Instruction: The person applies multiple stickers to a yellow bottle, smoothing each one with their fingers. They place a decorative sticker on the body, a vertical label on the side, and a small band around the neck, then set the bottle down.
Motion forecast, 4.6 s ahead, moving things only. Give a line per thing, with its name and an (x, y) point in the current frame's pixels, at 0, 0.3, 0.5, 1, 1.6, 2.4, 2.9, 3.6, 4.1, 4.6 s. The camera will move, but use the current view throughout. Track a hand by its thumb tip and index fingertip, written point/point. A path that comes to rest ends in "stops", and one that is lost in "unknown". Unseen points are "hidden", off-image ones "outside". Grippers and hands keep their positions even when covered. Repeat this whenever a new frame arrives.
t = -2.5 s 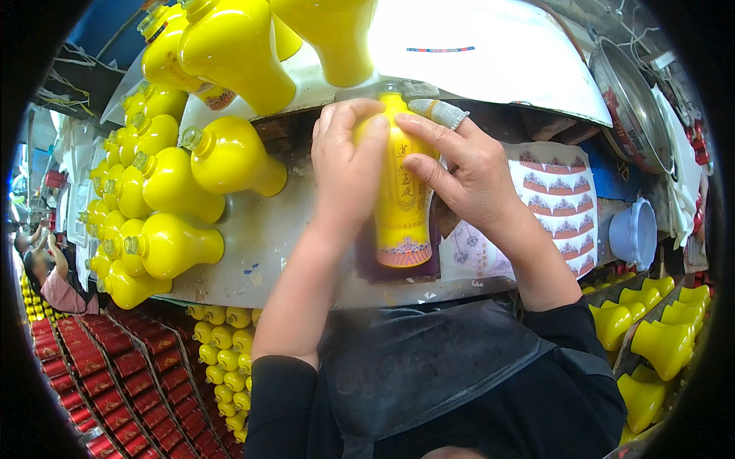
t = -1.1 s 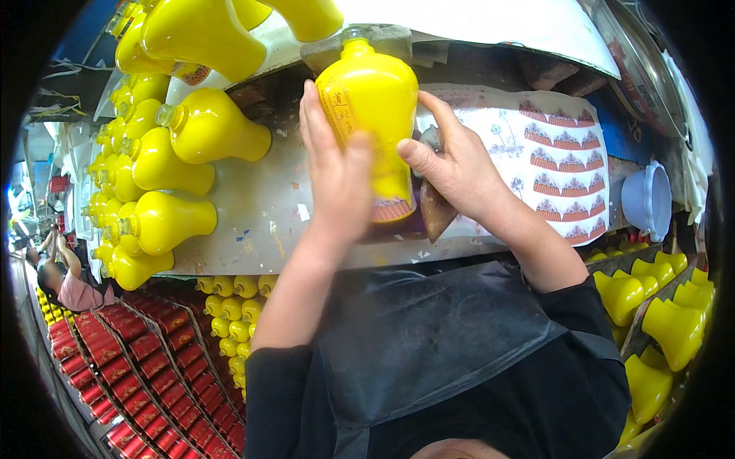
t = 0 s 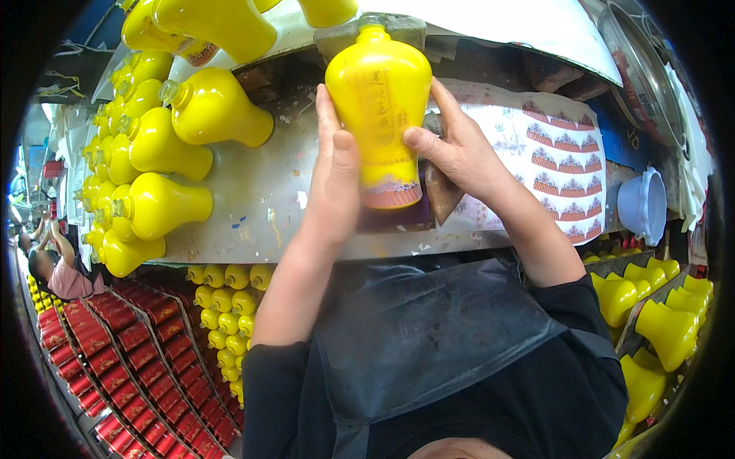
yellow vase-shaped bottle: (380, 112) (380, 112) (381, 110) (378, 108) (378, 111) (387, 105) (388, 99) (385, 98) (385, 104) (382, 112)
flat brown scraper: (441, 193) (433, 200) (443, 201) (410, 135) (445, 112) hidden hidden hidden hidden (407, 129)
left hand: (344, 130)/(323, 88) (379, 140)/(321, 92) (389, 148)/(321, 93) (394, 157)/(322, 91) (367, 152)/(330, 97) (349, 148)/(345, 108) (367, 151)/(359, 109) (395, 175)/(349, 116) (393, 185)/(355, 121) (397, 199)/(344, 132)
right hand: (411, 133)/(422, 80) (405, 141)/(415, 86) (405, 145)/(415, 94) (422, 129)/(424, 100) (436, 131)/(447, 115) (404, 213)/(374, 201) (407, 187)/(369, 188) (425, 137)/(413, 141) (430, 137)/(433, 127) (428, 138)/(425, 117)

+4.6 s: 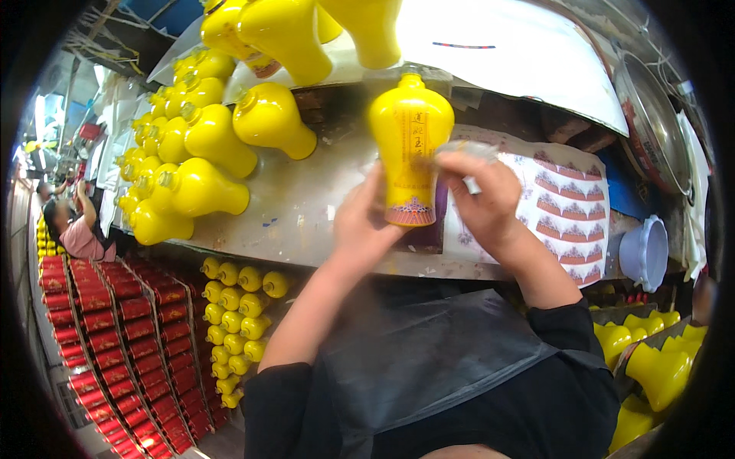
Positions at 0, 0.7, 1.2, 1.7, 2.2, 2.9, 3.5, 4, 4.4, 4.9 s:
flat brown scraper: (427, 162) (455, 85) (433, 92) (440, 73) (435, 75) (428, 77) (436, 170) (428, 99) (418, 147) (406, 204)
left hand: (413, 224)/(377, 160) (395, 96)/(389, 89) (391, 114)/(389, 92) (399, 96)/(394, 89) (371, 91)/(384, 86) (392, 91)/(397, 86) (398, 116)/(395, 88) (416, 162)/(363, 105) (413, 230)/(403, 160) (407, 212)/(380, 159)
right hand: (444, 172)/(442, 153) (453, 79)/(459, 60) (432, 79)/(428, 60) (442, 79)/(434, 58) (414, 162)/(395, 150) (443, 89)/(433, 72) (445, 178)/(437, 162) (432, 87)/(429, 75) (432, 106)/(421, 90) (430, 213)/(426, 203)

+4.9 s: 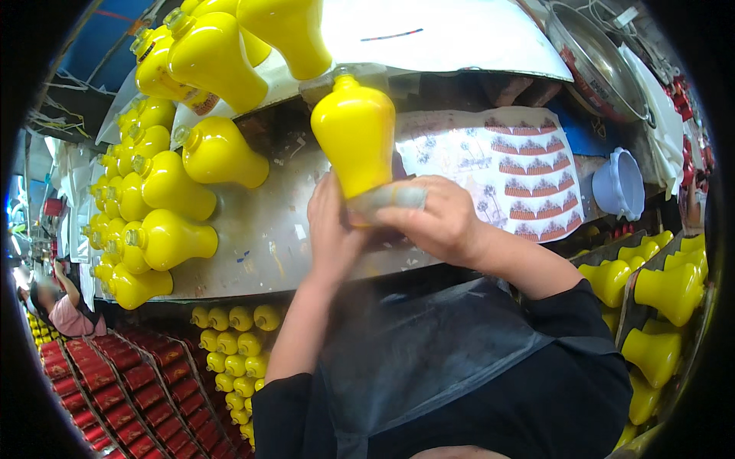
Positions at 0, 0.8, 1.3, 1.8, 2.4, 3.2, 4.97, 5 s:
flat brown scraper: (370, 204) hidden hidden (523, 269) (461, 151) hidden (427, 215) (428, 214)
lotus flower decal: (483, 205) (483, 205) (489, 218) (489, 223) (398, 82) (364, 138) (367, 147) (366, 146)
left hand: (374, 212)/(334, 167) (360, 210)/(319, 165) (379, 210)/(334, 159) (388, 214)/(332, 159) (374, 193)/(319, 141) (348, 135)/(324, 110) (357, 171)/(322, 131) (355, 170)/(321, 131)
right hand: (397, 207)/(390, 198) (488, 245)/(492, 223) (493, 253)/(488, 236) (501, 226)/(500, 228) (408, 95)/(409, 89) (365, 208)/(369, 177) (385, 169)/(398, 99) (386, 167)/(397, 101)

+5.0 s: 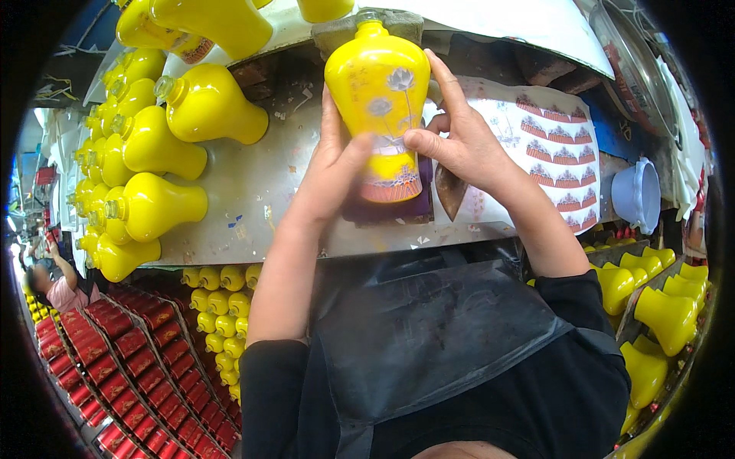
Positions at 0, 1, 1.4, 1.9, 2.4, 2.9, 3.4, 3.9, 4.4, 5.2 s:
flat brown scraper: (449, 192) (441, 159) (446, 158) (460, 161) (439, 190) (439, 199) stops
left hand: (372, 133)/(332, 83) (403, 126)/(358, 53) (404, 129)/(339, 52) (375, 125)/(318, 79) (379, 126)/(339, 82) (377, 128)/(346, 82) (379, 130)/(345, 81) (375, 127)/(350, 87) stops
right hand: (408, 132)/(426, 59) (389, 93)/(399, 35) (397, 89)/(398, 38) (408, 91)/(408, 36) (400, 131)/(426, 52) (402, 140)/(431, 67) stops

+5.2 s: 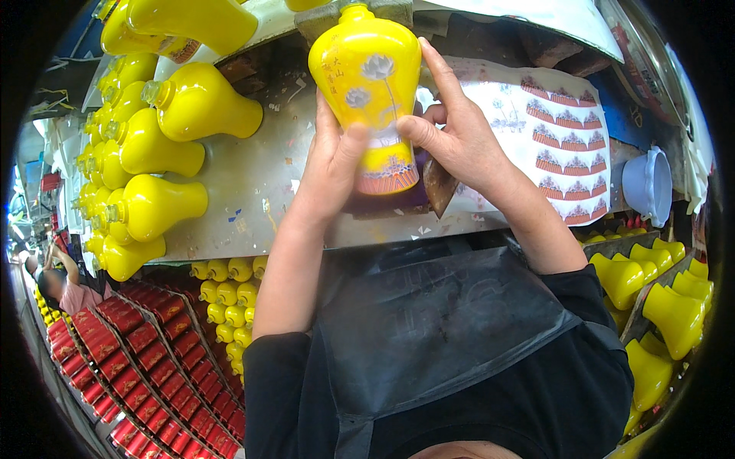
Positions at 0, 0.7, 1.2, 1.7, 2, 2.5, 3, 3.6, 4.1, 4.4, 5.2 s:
flat brown scraper: (439, 186) (458, 165) (392, 41) (441, 74) (428, 128) (443, 184) (436, 188) (446, 190) (406, 108) (363, 169) (407, 43)
lotus flower decal: (366, 96) (368, 97) (371, 98) (371, 97) (396, 93) (409, 93) (409, 94) (400, 93) (402, 87) (408, 89) (402, 107)
left hand: (366, 119)/(341, 75) (389, 132)/(304, 73) (389, 130)/(304, 76) (302, 100)/(334, 69) (293, 115)/(314, 73) (369, 133)/(312, 87) (365, 129)/(322, 88) (356, 124)/(324, 88) (364, 129)/(325, 87) (343, 126)/(327, 87) (387, 84)/(320, 29)
right hand: (401, 123)/(422, 50) (432, 84)/(427, 54) (417, 59)/(400, 34) (440, 102)/(449, 82) (449, 122)/(445, 111) (409, 116)/(425, 62) (400, 125)/(420, 66) (406, 129)/(428, 59) (434, 130)/(426, 120) (388, 190)/(366, 187) (412, 34)/(399, 8)

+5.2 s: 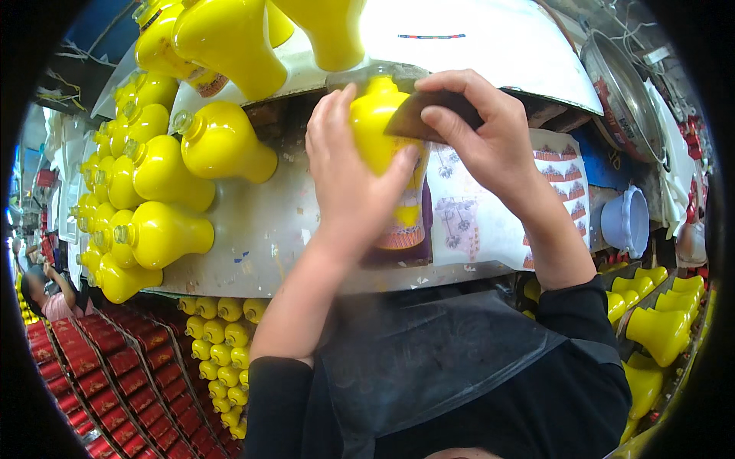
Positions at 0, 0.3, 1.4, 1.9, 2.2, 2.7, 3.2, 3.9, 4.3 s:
flat brown scraper: (425, 117) (464, 125) (451, 194) (454, 182) (388, 167) (421, 72) (395, 117) (418, 122) (413, 163)
lotus flower decal: (413, 172) (403, 166) (402, 168) (403, 168) (402, 189) (407, 166) (399, 169) (387, 165) (381, 162)
left hand: (401, 150)/(350, 93) (372, 115)/(363, 97) (367, 120)/(362, 99) (366, 134)/(355, 98) (351, 139)/(348, 101) (398, 155)/(343, 97) (360, 93)/(365, 82) (344, 112)/(354, 94) (359, 136)/(330, 108)
right hand: (430, 110)/(422, 85) (452, 86)/(443, 92) (404, 160)/(384, 108) (421, 121)/(412, 93) (408, 148)/(391, 125) (421, 79)/(411, 52) (422, 147)/(408, 138) (438, 152)/(423, 132) (439, 188)/(424, 176)

